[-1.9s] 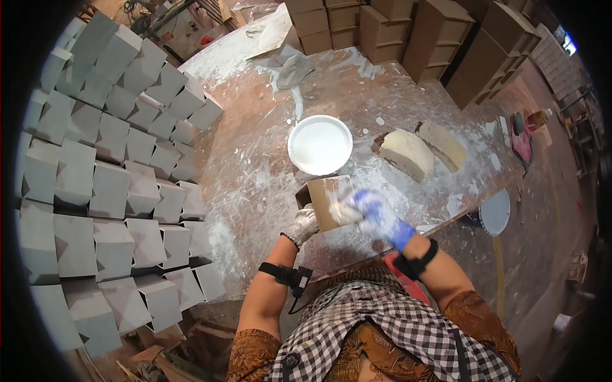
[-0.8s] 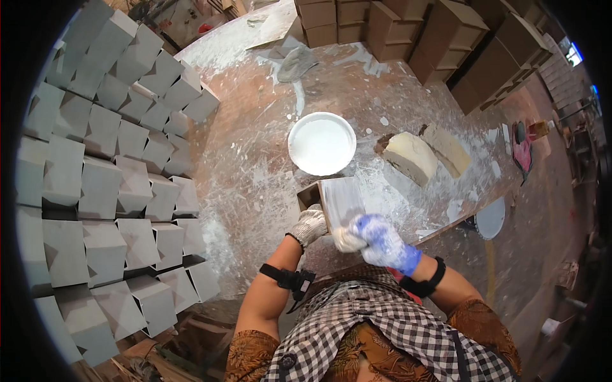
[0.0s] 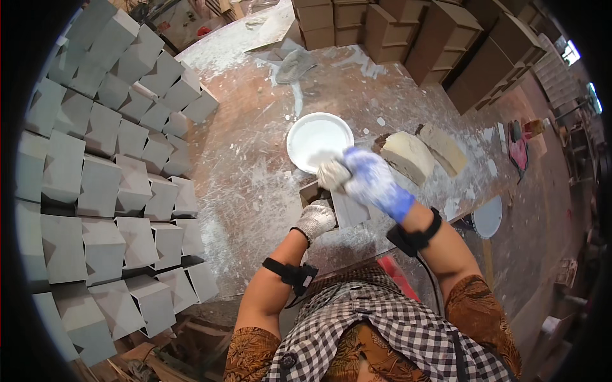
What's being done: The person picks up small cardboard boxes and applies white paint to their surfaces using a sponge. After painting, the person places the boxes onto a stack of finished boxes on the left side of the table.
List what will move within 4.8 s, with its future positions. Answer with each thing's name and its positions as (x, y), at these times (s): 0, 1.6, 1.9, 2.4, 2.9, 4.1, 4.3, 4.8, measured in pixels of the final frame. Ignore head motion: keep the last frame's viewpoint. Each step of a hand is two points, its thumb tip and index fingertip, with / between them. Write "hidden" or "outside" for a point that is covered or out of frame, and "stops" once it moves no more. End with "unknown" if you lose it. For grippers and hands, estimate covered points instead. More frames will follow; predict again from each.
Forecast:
small open cardboard box: (337, 203) (323, 200) (320, 203) (323, 203) (324, 204) (318, 196) (321, 200) (322, 201)
paint-soaked rounded sponge: (334, 175) (352, 179) (328, 188) (339, 182) (330, 173) (329, 202) (349, 216) (349, 233)
left hand: (328, 222)/(325, 220) (322, 218)/(324, 210) (319, 222)/(320, 215) (315, 224)/(321, 215) (319, 224)/(322, 214) (324, 219)/(324, 214) stops
right hand: (339, 179)/(336, 170) (359, 190)/(355, 167) (333, 199)/(333, 184) (341, 199)/(342, 187) (342, 184)/(340, 175) (337, 213)/(333, 201) (358, 214)/(354, 198) (366, 224)/(358, 217)

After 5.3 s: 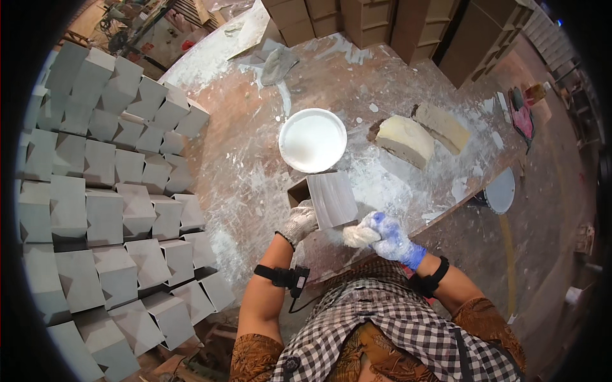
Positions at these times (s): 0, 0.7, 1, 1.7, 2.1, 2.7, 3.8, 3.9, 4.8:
small open cardboard box: (324, 200) (327, 200) (324, 197) (323, 198) (325, 196) (338, 217) (342, 205) (343, 204) (334, 217)
paint-soaked rounded sponge: (361, 235) (325, 166) (350, 226) (327, 193) (366, 188) (381, 159) stops
large yellow and white sponge: (404, 140) (404, 140) (404, 140) (404, 140) (404, 140) (398, 129) (365, 255) (380, 261) (346, 236)
left hand: (323, 220)/(325, 210) (325, 219)/(327, 209) (325, 219)/(327, 209) (325, 215)/(325, 210) (323, 222)/(329, 211) (341, 232)/(338, 225) (337, 231)/(336, 225) (337, 230)/(335, 223) (351, 226)/(354, 222)
right hand: (365, 228)/(360, 220) (336, 184)/(334, 173) (360, 234)/(352, 222) (341, 203)/(334, 187) (370, 202)/(364, 187) (397, 141)/(406, 111) (374, 261)/(365, 235) (386, 274)/(377, 242) (352, 249)/(348, 223)

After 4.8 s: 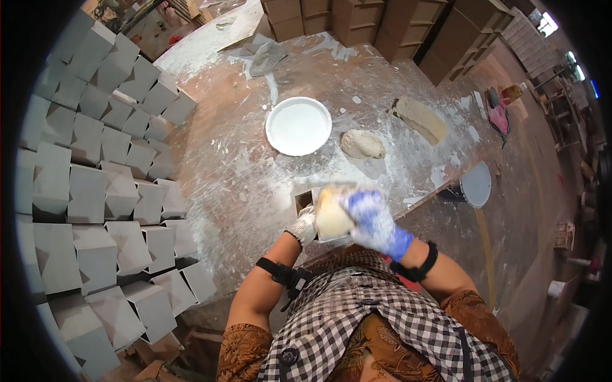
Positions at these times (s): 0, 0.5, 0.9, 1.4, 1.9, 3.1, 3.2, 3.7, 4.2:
small open cardboard box: (317, 204) (315, 208) (331, 207) (330, 196) (318, 196) (321, 198) (309, 195) (321, 216) (315, 190)
large yellow and white sponge: (334, 214) (330, 209) (386, 198) (354, 235) (339, 181) (317, 163) (324, 206) (335, 192) (343, 237)
left hand: (334, 213)/(336, 210) (337, 207)/(338, 204) (325, 223)/(328, 210) (336, 222)/(339, 211) (315, 198)/(322, 189) (322, 199)/(329, 197) (321, 200)/(327, 194) (316, 209)/(319, 202) (315, 205)/(319, 200)
right hand: (339, 229)/(335, 202) (336, 224)/(333, 194) (384, 213)/(394, 178) (359, 243)/(350, 212) (341, 188)/(343, 167) (325, 171)/(322, 152) (334, 207)/(327, 193) (338, 196)/(332, 170) (352, 239)/(340, 218)

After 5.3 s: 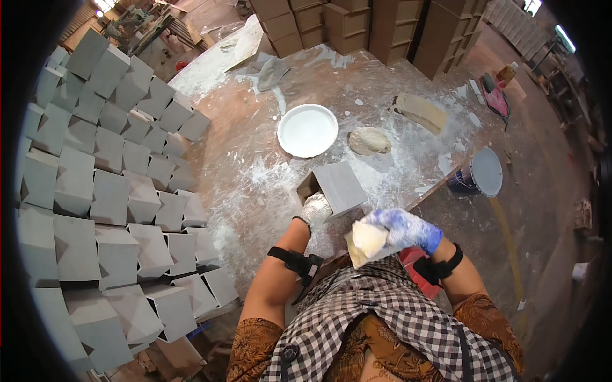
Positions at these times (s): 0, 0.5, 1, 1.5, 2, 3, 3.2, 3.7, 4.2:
small open cardboard box: (332, 189) (289, 203) (277, 202) (271, 208) (73, 44) hidden (68, 48) (71, 42) (77, 33)
large yellow and white sponge: (369, 243) (381, 180) (381, 182) (380, 156) (374, 140) (379, 161) (380, 161) (380, 157) (384, 150)
left hand: (332, 208)/(334, 200) (284, 202)/(286, 200) (309, 199)/(294, 207) (299, 185)/(292, 204) unknown
right hand: (373, 230)/(361, 211) (384, 204)/(390, 163) (387, 200)/(390, 167) (390, 174)/(383, 144) (386, 157)/(381, 126) (387, 179)/(395, 152) (388, 179)/(396, 150) (388, 176)/(395, 148) (387, 166)/(400, 142)

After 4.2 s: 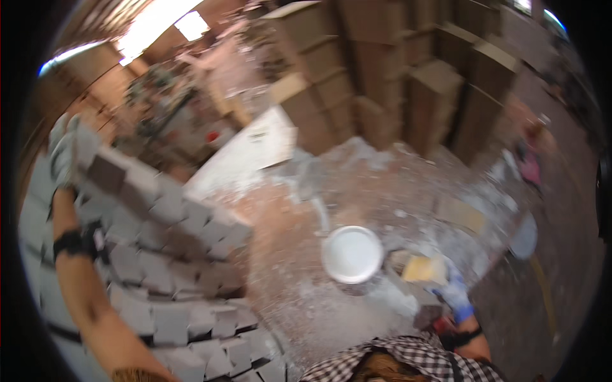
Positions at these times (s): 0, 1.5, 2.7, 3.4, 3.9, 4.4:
paint-soaked rounded sponge: (398, 262) (412, 261) (400, 282) (382, 303) (390, 294) (385, 325)
large yellow and white sponge: (424, 269) (501, 211) stops
small cardboard box with recessed base: (434, 86) (453, 110) (379, 309) (374, 312) (375, 309) (377, 306)
left hand: (76, 128)/(73, 114) (475, 102)/(451, 95) (359, 321)/(364, 313) (359, 320)/(366, 313) (357, 319)/(364, 313) (353, 317)/(361, 312)
right hand: (425, 288)/(439, 258) (425, 273)/(417, 247) (404, 288)/(399, 266) (386, 310)/(377, 291) (390, 298)/(391, 280) (397, 324)/(379, 325)

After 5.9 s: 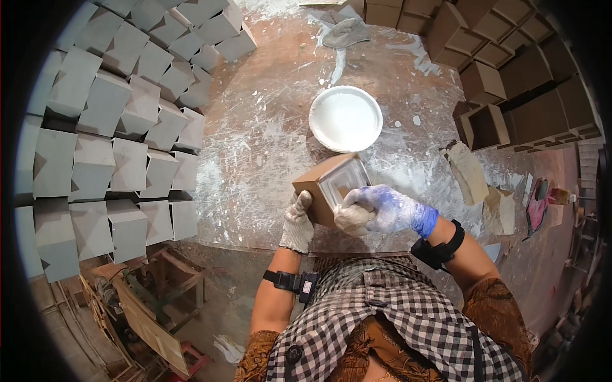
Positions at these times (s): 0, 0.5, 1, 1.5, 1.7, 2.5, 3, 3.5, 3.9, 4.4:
paint-soaked rounded sponge: (353, 218) (363, 190) (330, 215) (362, 211) (358, 212) (329, 226) (360, 226) (343, 234) (324, 227) (356, 223)
small cardboard box with recessed base: (332, 188) (336, 193) (333, 192) (334, 192) (332, 193) (326, 212) stops
left hand: (302, 198)/(306, 188) (303, 178)/(317, 181) (301, 174)/(313, 175) (299, 201)/(306, 187) (305, 214)/(310, 202) (292, 202)/(303, 201) (294, 191)/(309, 194) (291, 191)/(307, 193) (295, 189)/(310, 191) (298, 185)/(309, 190)
right hand: (366, 225)/(345, 209) (367, 189)/(358, 180) (340, 215)/(328, 211) (366, 212)/(349, 205) (366, 214)/(349, 203) (334, 234)/(318, 217) (352, 227)/(351, 222) (351, 229)/(337, 226) (327, 227)/(319, 224) (362, 230)/(350, 223)

